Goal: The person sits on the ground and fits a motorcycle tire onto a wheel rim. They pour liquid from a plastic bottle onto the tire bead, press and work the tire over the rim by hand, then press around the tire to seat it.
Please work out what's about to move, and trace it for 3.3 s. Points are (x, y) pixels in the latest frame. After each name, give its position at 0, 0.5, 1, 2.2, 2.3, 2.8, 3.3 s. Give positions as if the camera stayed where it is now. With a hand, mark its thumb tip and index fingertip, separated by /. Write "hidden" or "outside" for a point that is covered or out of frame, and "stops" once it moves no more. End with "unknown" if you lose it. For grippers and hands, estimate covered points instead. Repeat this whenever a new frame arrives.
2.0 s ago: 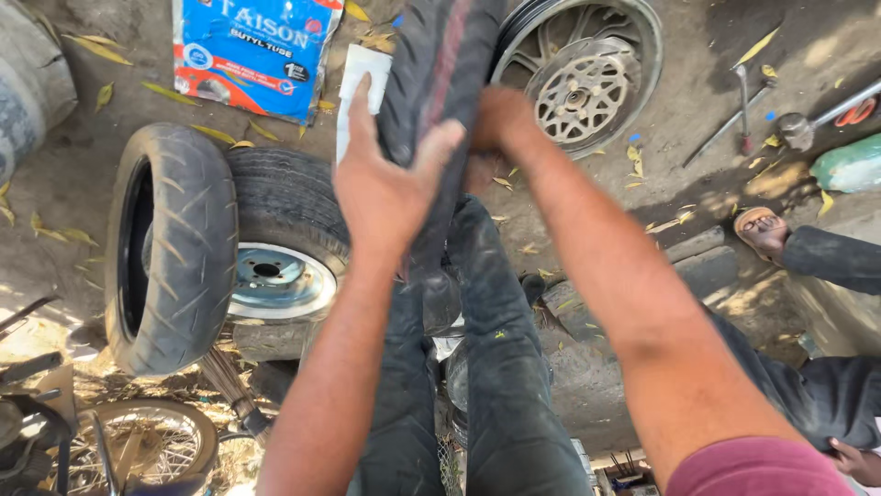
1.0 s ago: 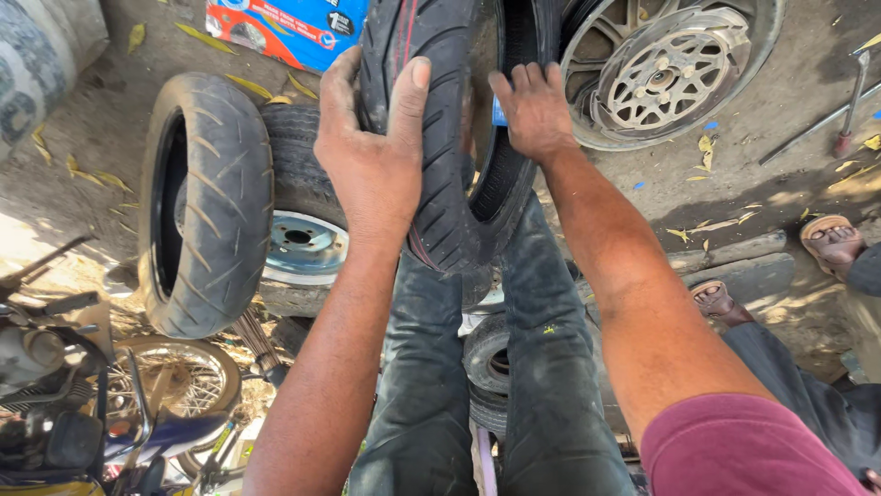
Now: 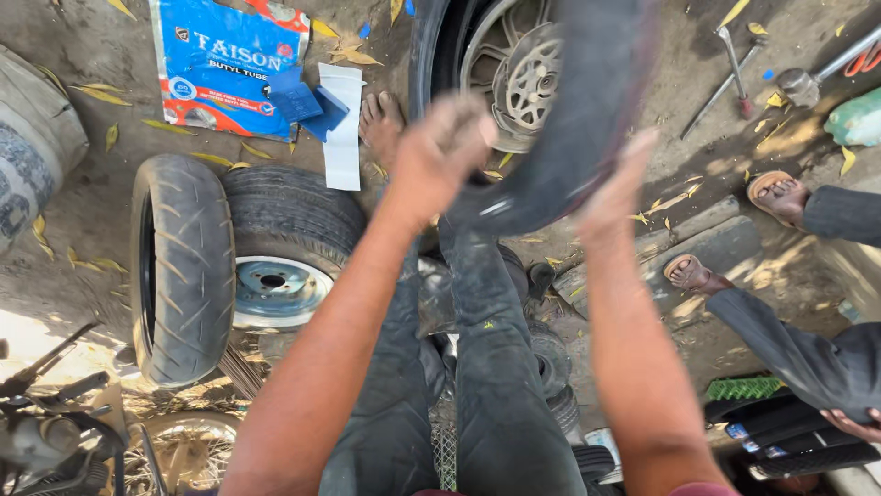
new black motorcycle tire with red stripe: (530, 76) (553, 56) (553, 56) (557, 48) (560, 51) (379, 18) outside
left hand: (490, 132)/(484, 103) (469, 231)/(457, 210) (351, 226)/(338, 201) (669, 109)/(598, 90) (665, 76)/(605, 82) (456, 123)/(412, 112) (648, 157)/(634, 141)
right hand: (649, 136)/(603, 98) (579, 174)/(583, 171) (446, 279)/(446, 273) (537, 234)/(538, 236) (542, 229)/(542, 232) (552, 254)/(549, 250) (714, 260)/(703, 257)

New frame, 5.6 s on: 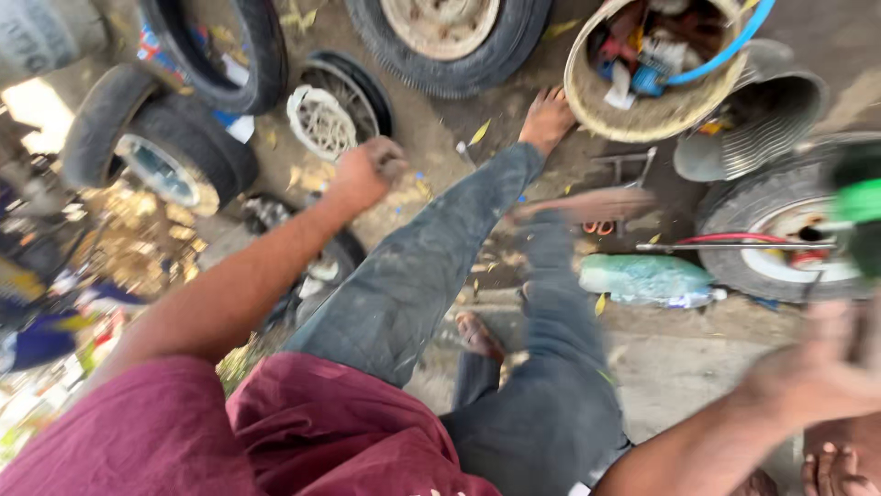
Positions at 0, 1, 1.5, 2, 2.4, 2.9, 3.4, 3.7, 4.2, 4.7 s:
motorcycle wheel rim with brake disc: (337, 107) (337, 107) (337, 107) (328, 138) (296, 152) (330, 175) (330, 182) stops
dark plastic bottle with green label and blue cap: hidden (383, 304) (330, 273) (320, 275) (315, 266) (301, 256) (294, 243) (292, 244) stops
left hand: (408, 169)/(406, 159) (359, 339)/(371, 282) (305, 178)/(310, 160) (350, 143)/(353, 124) (292, 136)/(301, 124) (323, 148)/(325, 131) (314, 193)/(313, 178) stops

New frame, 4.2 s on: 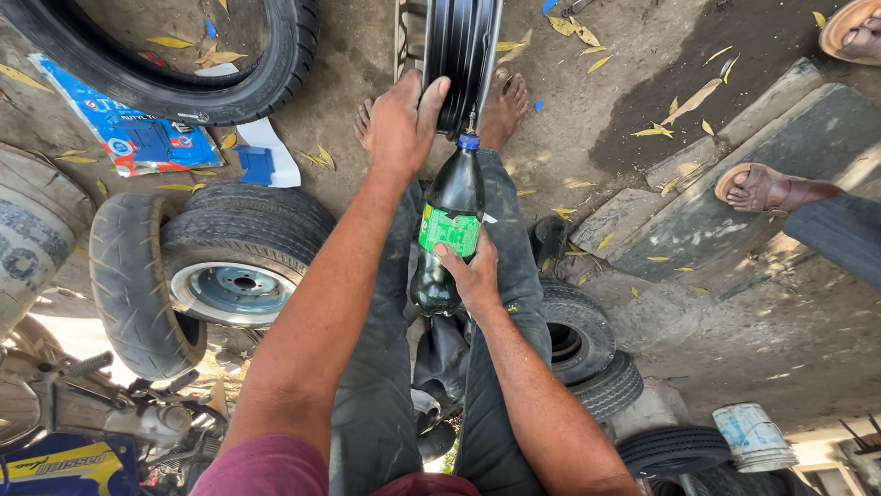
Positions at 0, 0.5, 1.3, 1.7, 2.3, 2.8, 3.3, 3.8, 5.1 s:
motorcycle wheel rim with brake disc: (454, 62) (465, 49) (467, 47) (468, 53) (456, 33) (449, 36) outside hidden (476, 14)
dark plastic bottle with green label and blue cap: (450, 226) (452, 223) (448, 224) (448, 223) (446, 224) (448, 221) (539, 203) (562, 227) (519, 199)
left hand: (442, 99)/(420, 114) (442, 91)/(422, 103) (440, 85)/(422, 105) (441, 85)/(420, 106) (432, 75)/(415, 101) (424, 63)/(411, 80) (455, 30)/(440, 38) unknown
right hand: (440, 244)/(452, 219) (440, 240)/(452, 216) (436, 238)/(451, 213) (437, 239)/(450, 215) (434, 241)/(450, 215) (436, 239)/(452, 211) (503, 222)/(531, 197) (527, 209)/(547, 197) (473, 220)/(502, 189)

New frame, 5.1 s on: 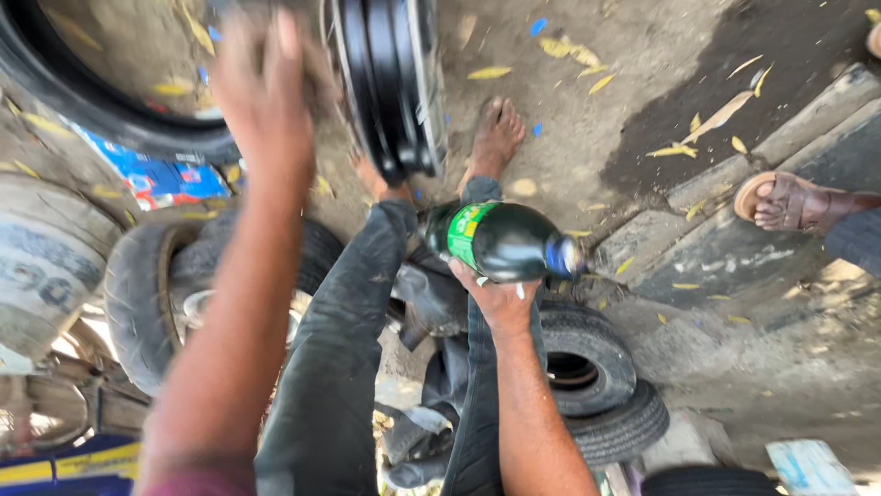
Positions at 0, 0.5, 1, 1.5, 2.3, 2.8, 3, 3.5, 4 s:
motorcycle wheel rim with brake disc: (385, 83) (441, 99) (450, 94) (442, 87) (434, 29) outside (418, 6) (421, 27) (413, 35)
dark plastic bottle with green label and blue cap: (498, 240) (430, 246) (426, 252) (419, 256) stops
left hand: (299, 54)/(295, 58) (410, 198)/(411, 165) (414, 184)/(414, 160) (408, 174)/(396, 153) (406, 162)/(395, 143) (398, 149)/(384, 133) (395, 149)/(385, 123) (395, 153)/(377, 133) (394, 156)/(381, 139)
right hand: (448, 262)/(480, 229) (408, 272)/(438, 231) (410, 277)/(425, 244) (405, 277)/(419, 244) (410, 265)/(417, 243) stops

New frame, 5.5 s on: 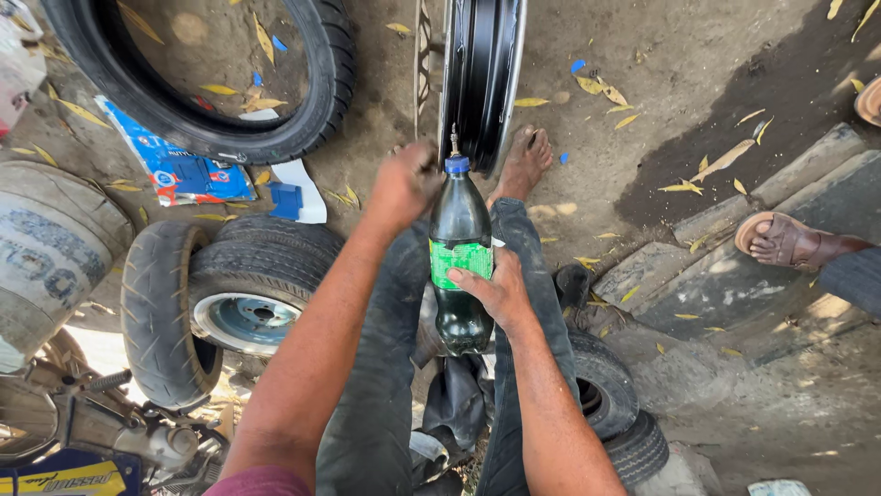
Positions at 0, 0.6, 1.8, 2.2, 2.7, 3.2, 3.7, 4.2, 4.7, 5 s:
motorcycle wheel rim with brake disc: (478, 80) (479, 83) (468, 92) (467, 90) (463, 95) (471, 95) (457, 94) (447, 87) (446, 74) (442, 87)
left hand: (444, 175)/(436, 158) (443, 175)/(436, 161) (442, 135)/(433, 158) (446, 119)/(438, 145) (442, 107)/(429, 138) (445, 107)/(428, 137) (436, 111)/(428, 140) (433, 120)/(430, 145) (424, 95)/(426, 117) (406, 74)/(408, 105)

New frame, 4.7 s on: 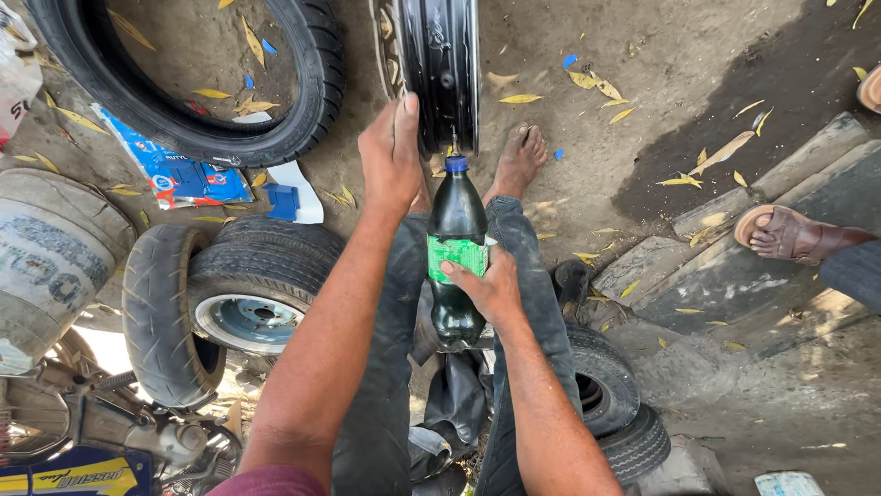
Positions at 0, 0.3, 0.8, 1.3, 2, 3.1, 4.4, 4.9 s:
motorcycle wheel rim with brake disc: (431, 72) (428, 85) (418, 65) (421, 83) (410, 75) (412, 48) stops
dark plastic bottle with green label and blue cap: (457, 255) (452, 259) (455, 258) (452, 258) (452, 258) (652, 141) (620, 148) (620, 148)
left hand: (408, 94)/(412, 116) (389, 73)/(394, 104) (388, 77)/(394, 104) (386, 86)/(389, 116) (383, 96)/(395, 115) (360, 130)/(346, 120) (280, 202)/(278, 203) (312, 207)/(306, 211)
right hand: (442, 267)/(459, 249) (441, 272)/(457, 252) (445, 265)/(462, 243) (441, 270)/(458, 248) (438, 269)/(461, 246) (614, 132)/(680, 126) (509, 204)/(520, 199) (517, 227)/(521, 223)

